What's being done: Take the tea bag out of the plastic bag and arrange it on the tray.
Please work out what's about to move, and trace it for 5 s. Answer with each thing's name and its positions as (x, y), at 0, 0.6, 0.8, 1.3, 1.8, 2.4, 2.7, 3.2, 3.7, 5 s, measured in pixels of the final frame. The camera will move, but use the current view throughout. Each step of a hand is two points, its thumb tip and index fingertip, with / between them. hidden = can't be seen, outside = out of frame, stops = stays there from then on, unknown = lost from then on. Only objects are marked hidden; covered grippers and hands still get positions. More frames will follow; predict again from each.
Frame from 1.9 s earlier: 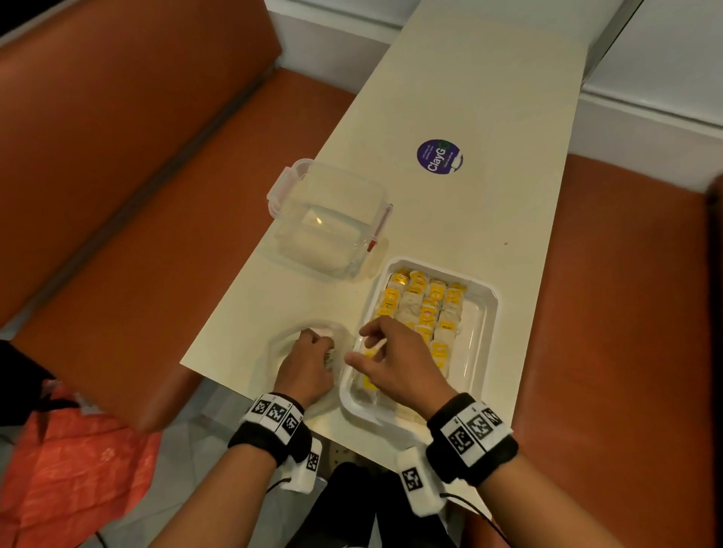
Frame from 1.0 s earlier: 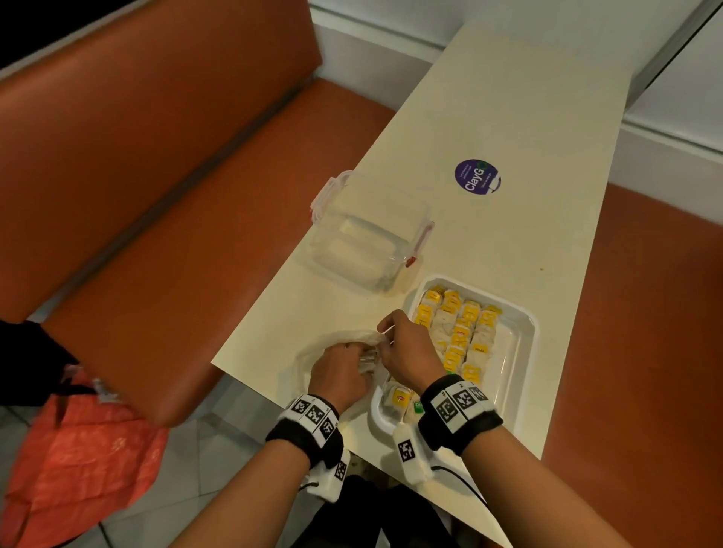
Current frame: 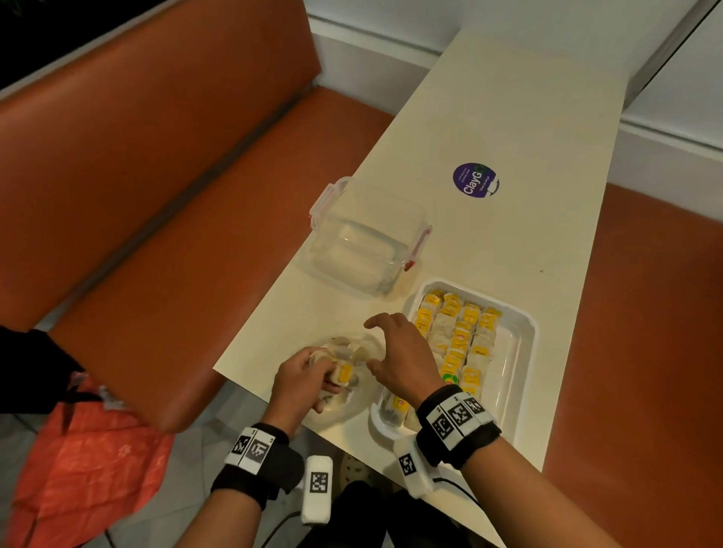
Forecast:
bunch of tea bags: (339, 372) (324, 377) (319, 384) (372, 381) (442, 393) hidden hidden hidden hidden (468, 362)
yellow-tagged tea bag: hidden hidden hidden (400, 363) (524, 358) (506, 346) (510, 333) (508, 324) (509, 324) hidden
left hand: (327, 364)/(337, 359) (312, 379)/(335, 363) (316, 381)/(333, 369) (385, 337)/(400, 356) (470, 363)/(468, 369) (503, 349)/(495, 335) (514, 341)/(503, 351) (509, 361)/(504, 347) (506, 361)/(502, 345) (476, 310)/(500, 325)
right hand: (372, 361)/(367, 327) (345, 387)/(324, 347) (341, 376)/(331, 360) (406, 364)/(391, 356) (513, 356)/(524, 350) (514, 343)/(504, 341) (516, 336)/(510, 333) (519, 323)/(510, 328) (520, 322)/(513, 326) (503, 351)/(500, 330)

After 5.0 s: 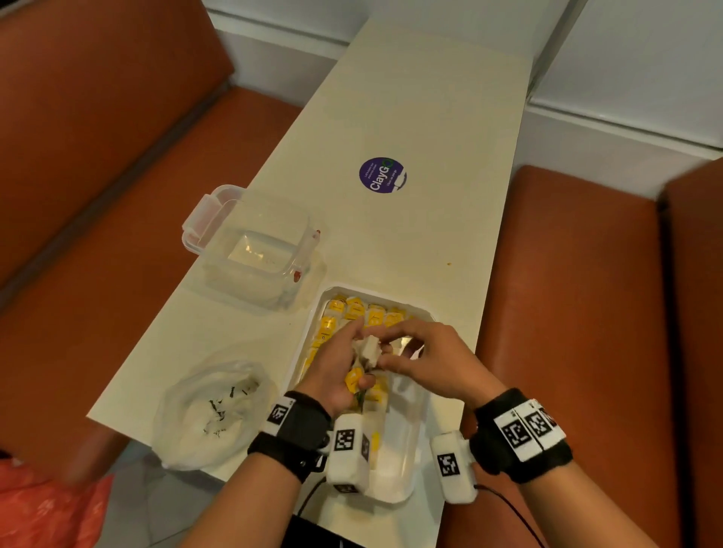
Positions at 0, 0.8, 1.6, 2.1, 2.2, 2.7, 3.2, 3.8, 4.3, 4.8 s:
bunch of tea bags: (358, 374) (338, 411) (342, 407) (337, 405) hidden hidden hidden hidden hidden (342, 388)
yellow-tagged tea bag: (369, 350) (368, 375) (372, 378) (367, 383) (371, 384) (371, 380) (400, 366) (409, 343) (408, 331) (409, 331)
left hand: (363, 318)/(392, 329) (359, 358)/(371, 367) (363, 373)/(357, 386) (361, 366)/(359, 376) (356, 365)/(354, 374) (377, 388)/(380, 365) (394, 383)/(390, 383) (369, 367)/(369, 374) (361, 366)/(364, 375) (348, 328)/(372, 351)
right hand: (380, 362)/(372, 341) (381, 365)/(381, 363) (381, 387)/(395, 357) (376, 383)/(377, 384) (383, 376)/(382, 378) (380, 373)/(379, 377) (408, 362)/(403, 362) (416, 335)/(411, 335) (427, 336)/(417, 335) (361, 366)/(359, 344)

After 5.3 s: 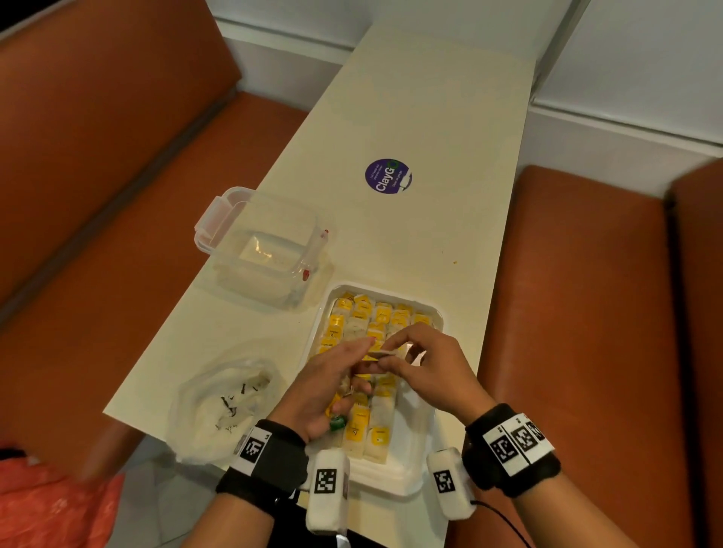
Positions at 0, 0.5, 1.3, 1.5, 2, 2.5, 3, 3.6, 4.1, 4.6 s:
bunch of tea bags: (342, 393) hidden hidden hidden hidden hidden hidden (328, 399) (340, 403) hidden
yellow-tagged tea bag: (378, 354) (378, 374) (384, 366) (385, 375) (385, 384) (413, 354) (415, 341) (417, 338) stops
yellow-tagged tea bag: hidden hidden hidden hidden hidden hidden hidden hidden (348, 389) (380, 377)
left hand: (366, 341)/(376, 343) (373, 354)/(370, 353) (374, 359)/(375, 358) (370, 359)/(376, 360) (382, 366)/(392, 359) (361, 363)/(366, 367) (343, 362)/(347, 371) (329, 331)/(360, 354) (335, 326)/(383, 354) (369, 374)/(371, 369)
right hand: (382, 360)/(386, 350) (381, 359)/(380, 351) (394, 358)/(386, 347) (400, 371)/(378, 355) (394, 375)/(387, 373) (419, 348)/(411, 346) (431, 333)/(415, 332) (380, 345)/(381, 329) (352, 393)/(351, 375) (384, 377)/(384, 350)

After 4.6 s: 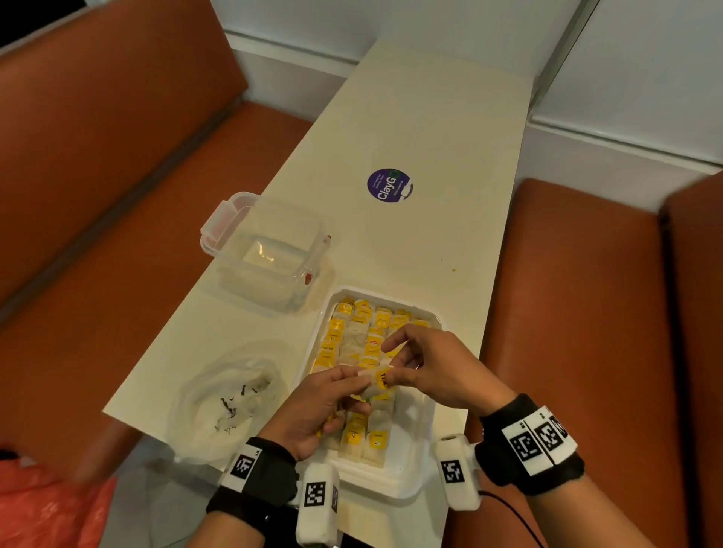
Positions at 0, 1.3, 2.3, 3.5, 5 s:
yellow-tagged tea bag: (380, 379) (414, 355) (413, 351) (417, 346) (417, 346)
yellow-tagged tea bag: hidden hidden hidden (374, 373) (412, 360)
left hand: (370, 376)/(371, 372) (381, 387)/(377, 380) (353, 339)/(375, 363) (372, 358)/(378, 369) (241, 372)/(244, 367)
right hand: (384, 379)/(384, 352) (420, 350)/(408, 336) (408, 353)/(405, 347) (378, 383)/(388, 384) (424, 345)/(420, 348)

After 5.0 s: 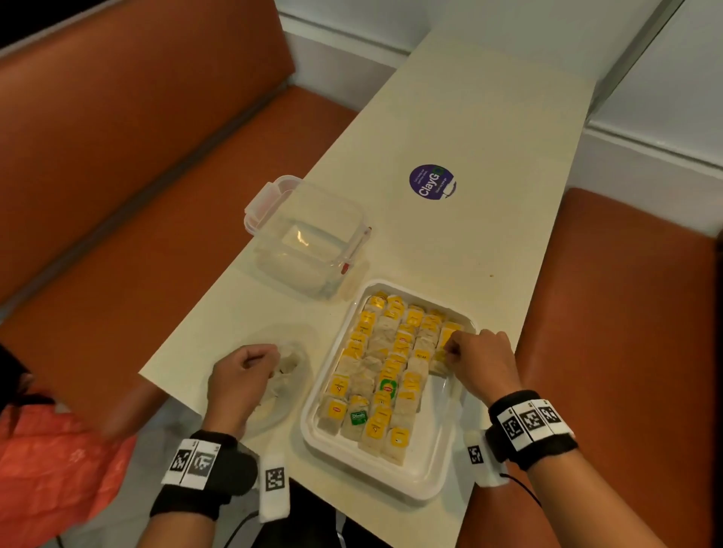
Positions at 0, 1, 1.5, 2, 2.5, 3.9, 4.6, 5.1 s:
clear plastic bag: (275, 386) (275, 386) (275, 386) (258, 383) (259, 391) (270, 391) stops
yellow-tagged tea bag: hidden hidden hidden (269, 376) (260, 375) hidden hidden (198, 400)
left hand: (273, 353)/(276, 348) (294, 392)/(306, 364) (281, 383)/(293, 369) (266, 378)/(275, 364) (263, 377)/(269, 369) (253, 366)/(270, 365) (283, 364)/(277, 367) (217, 360)/(220, 360)
right hand: (455, 349)/(450, 351) (327, 378)/(320, 355) (314, 379)/(307, 362) (270, 371)/(293, 331) (308, 371)/(308, 339) (294, 368)/(294, 355) (288, 361)/(283, 336) (290, 362)/(292, 325)

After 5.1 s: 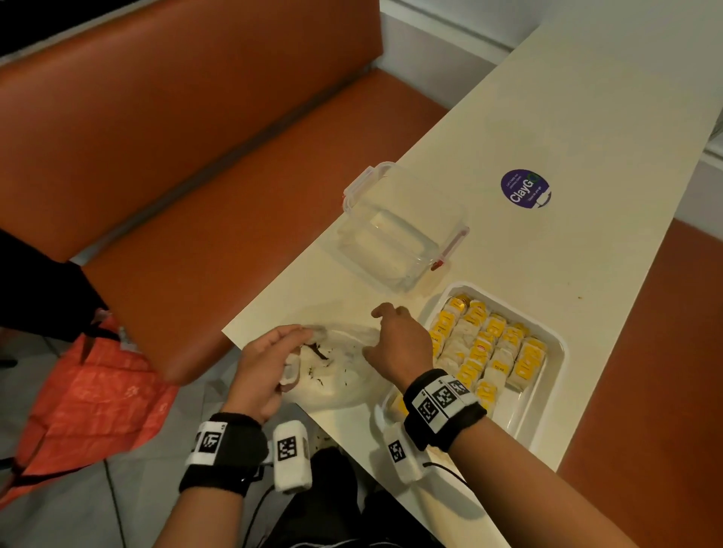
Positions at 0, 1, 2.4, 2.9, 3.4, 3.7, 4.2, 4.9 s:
clear plastic bag: (337, 367) (317, 357) stops
pale tea bag: hidden (406, 347) (517, 418) (521, 384) (520, 378) (526, 386) (540, 385) (540, 385)
yellow-tagged tea bag: (290, 369) (352, 385) (458, 428) (454, 419) (456, 419) (460, 413) (474, 417) (511, 408)
left hand: (310, 335)/(313, 335) (383, 344)/(396, 345) (494, 390)/(473, 406) (482, 378)/(465, 395) (480, 374)/(469, 396) (478, 366)/(476, 390) (486, 362)/(486, 390) (514, 414)/(508, 417)
right hand: (371, 348)/(376, 313) (412, 356)/(410, 344) (511, 416)/(513, 416) (527, 380)/(522, 382) (526, 373)/(524, 371) (519, 375)/(534, 351) (477, 430)/(478, 418) (521, 415)/(523, 407)

